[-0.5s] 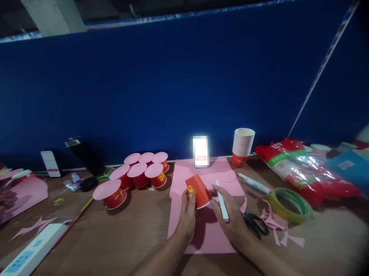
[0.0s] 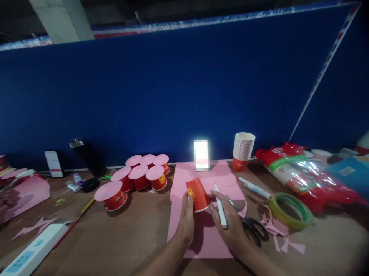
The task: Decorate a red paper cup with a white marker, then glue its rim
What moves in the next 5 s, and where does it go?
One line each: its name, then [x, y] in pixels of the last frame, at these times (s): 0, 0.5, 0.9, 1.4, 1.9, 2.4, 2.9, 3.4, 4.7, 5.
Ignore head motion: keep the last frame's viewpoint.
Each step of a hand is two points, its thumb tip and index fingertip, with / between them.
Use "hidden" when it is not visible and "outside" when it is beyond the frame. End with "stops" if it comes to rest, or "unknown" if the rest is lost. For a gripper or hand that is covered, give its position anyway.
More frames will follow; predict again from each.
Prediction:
left hand: [190, 193]/[195, 188] [191, 195]/[192, 188] [194, 195]/[192, 189] [197, 197]/[191, 188] [199, 199]/[198, 189] [197, 198]/[193, 188] [199, 198]/[196, 189] [199, 197]/[195, 190] [196, 196]/[196, 189] [191, 195]/[191, 188]

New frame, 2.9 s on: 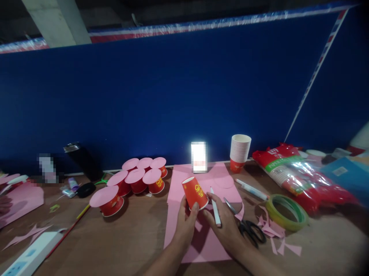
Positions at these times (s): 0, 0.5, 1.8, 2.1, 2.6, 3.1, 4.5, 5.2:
left hand: [196, 202]/[193, 193] [196, 201]/[193, 193] [193, 199]/[193, 193] [189, 198]/[188, 191] [191, 199]/[187, 191] [192, 200]/[186, 190] [195, 199]/[195, 195] [195, 199]/[196, 195]

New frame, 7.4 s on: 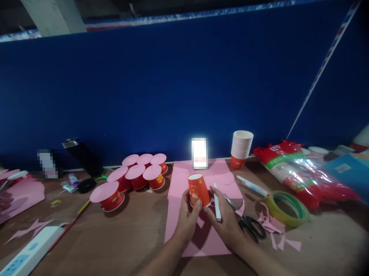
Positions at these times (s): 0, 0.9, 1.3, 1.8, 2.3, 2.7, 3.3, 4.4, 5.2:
right hand: [206, 207]/[211, 188] [208, 205]/[212, 187] [206, 207]/[211, 188] [204, 208]/[210, 190] [210, 208]/[211, 191] [208, 208]/[210, 192] [209, 206]/[210, 192] [209, 206]/[209, 193] [216, 205]/[214, 191]

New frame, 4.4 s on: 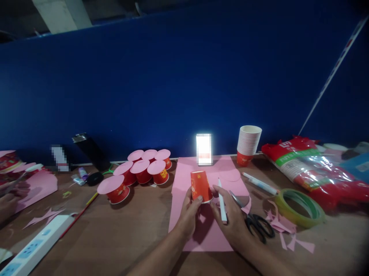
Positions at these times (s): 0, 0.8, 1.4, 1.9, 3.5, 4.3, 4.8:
white marker: [221, 201] [225, 202] [229, 210] [226, 210] stops
left hand: [201, 195]/[200, 185] [202, 196]/[199, 186] [193, 189]/[201, 187] [194, 190]/[202, 188] [194, 191]/[202, 190] [194, 190]/[202, 190] [197, 191]/[202, 190]
right hand: [213, 201]/[213, 188] [221, 200]/[219, 186] [221, 207]/[216, 203] [219, 208]/[213, 205] [218, 208]/[213, 204] [219, 207]/[212, 203] [220, 205]/[213, 204]

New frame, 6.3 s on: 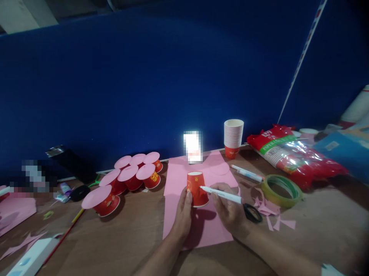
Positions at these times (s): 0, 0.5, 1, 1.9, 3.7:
white marker: [221, 194] [223, 192] [224, 192] [223, 193] [217, 201]
right hand: [215, 192]/[209, 192] [215, 191]/[211, 190] [216, 190]/[212, 188] [216, 191]/[212, 189] [210, 200]/[205, 197]

